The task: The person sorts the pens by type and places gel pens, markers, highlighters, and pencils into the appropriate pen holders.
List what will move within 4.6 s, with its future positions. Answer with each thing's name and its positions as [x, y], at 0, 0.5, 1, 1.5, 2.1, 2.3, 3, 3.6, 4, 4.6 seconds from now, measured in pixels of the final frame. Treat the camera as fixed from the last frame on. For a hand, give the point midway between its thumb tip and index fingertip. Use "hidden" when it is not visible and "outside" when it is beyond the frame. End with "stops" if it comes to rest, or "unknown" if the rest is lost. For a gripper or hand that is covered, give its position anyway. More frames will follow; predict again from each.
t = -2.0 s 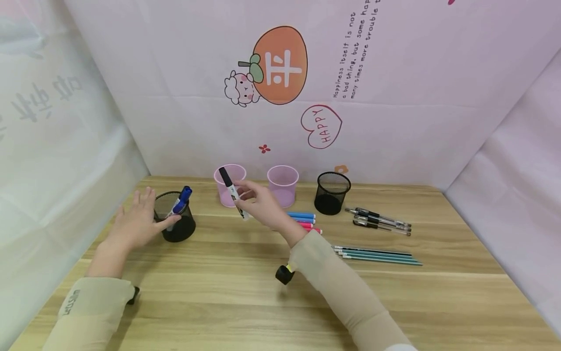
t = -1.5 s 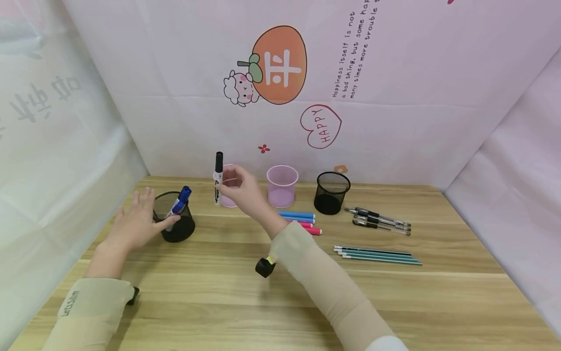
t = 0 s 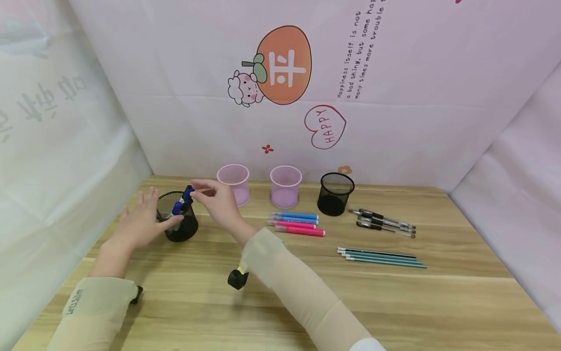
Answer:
left hand: [174, 202] [175, 202] [179, 197] [190, 186] [205, 179] [213, 178] [242, 170] [246, 172] unknown
right hand: [196, 188] [197, 196] [201, 194] [213, 189] [237, 192] [244, 193] [271, 202] [289, 218] [297, 224] [302, 229]

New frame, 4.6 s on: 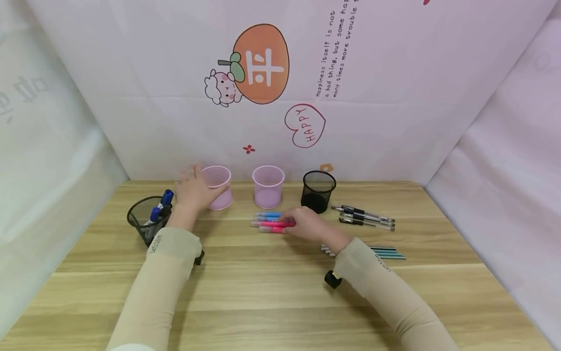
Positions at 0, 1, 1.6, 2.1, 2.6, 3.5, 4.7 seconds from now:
pink highlighter: [279, 230] [281, 231] [282, 232] [280, 229] [278, 205] [253, 174] [236, 163]
right hand: [286, 228] [289, 234] [288, 234] [287, 230] [286, 207] [260, 171] [240, 162]

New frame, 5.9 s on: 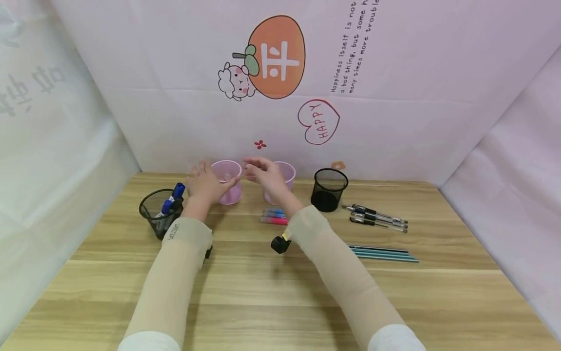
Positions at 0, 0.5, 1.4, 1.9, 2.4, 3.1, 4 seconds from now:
right hand: [251, 163] [261, 175] [276, 205] [285, 218] [284, 222] [286, 224] [291, 223]

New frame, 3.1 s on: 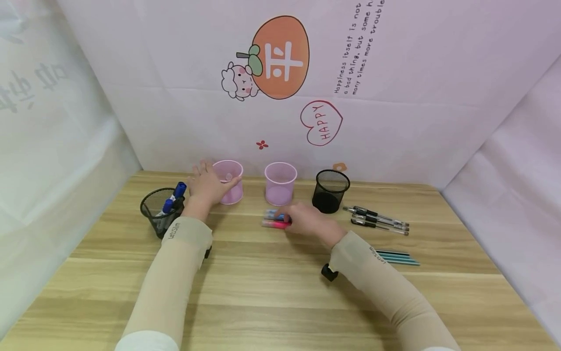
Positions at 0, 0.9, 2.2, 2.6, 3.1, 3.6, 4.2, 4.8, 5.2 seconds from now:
pink highlighter: [281, 224] [284, 225] [276, 175] [267, 166] [258, 161] [255, 156] [234, 179] hidden hidden
right hand: [287, 225] [292, 224] [281, 176] [272, 164] [263, 157] [259, 153] [251, 161] [254, 163] [257, 165]

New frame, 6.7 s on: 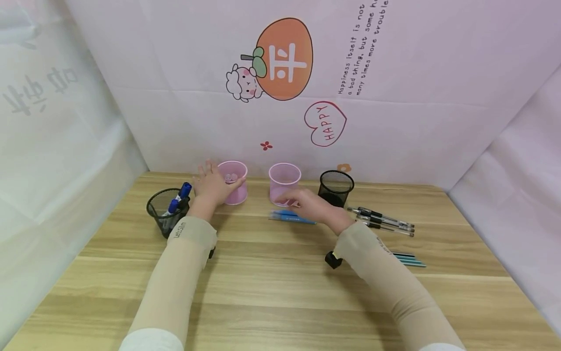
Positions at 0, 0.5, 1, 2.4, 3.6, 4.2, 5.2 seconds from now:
blue highlighter: [288, 214] [288, 214] [287, 213] [291, 211] [279, 178] [266, 160] [247, 162]
right hand: [288, 205] [294, 208] [294, 210] [295, 211] [283, 178] [271, 158] [252, 161]

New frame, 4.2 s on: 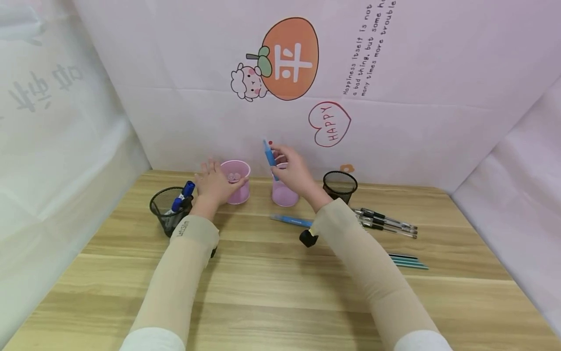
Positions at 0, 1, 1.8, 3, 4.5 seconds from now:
blue highlighter: [271, 160] [251, 162] [240, 182] stops
right hand: [275, 157] [256, 161] [259, 163] [273, 172] [299, 220]

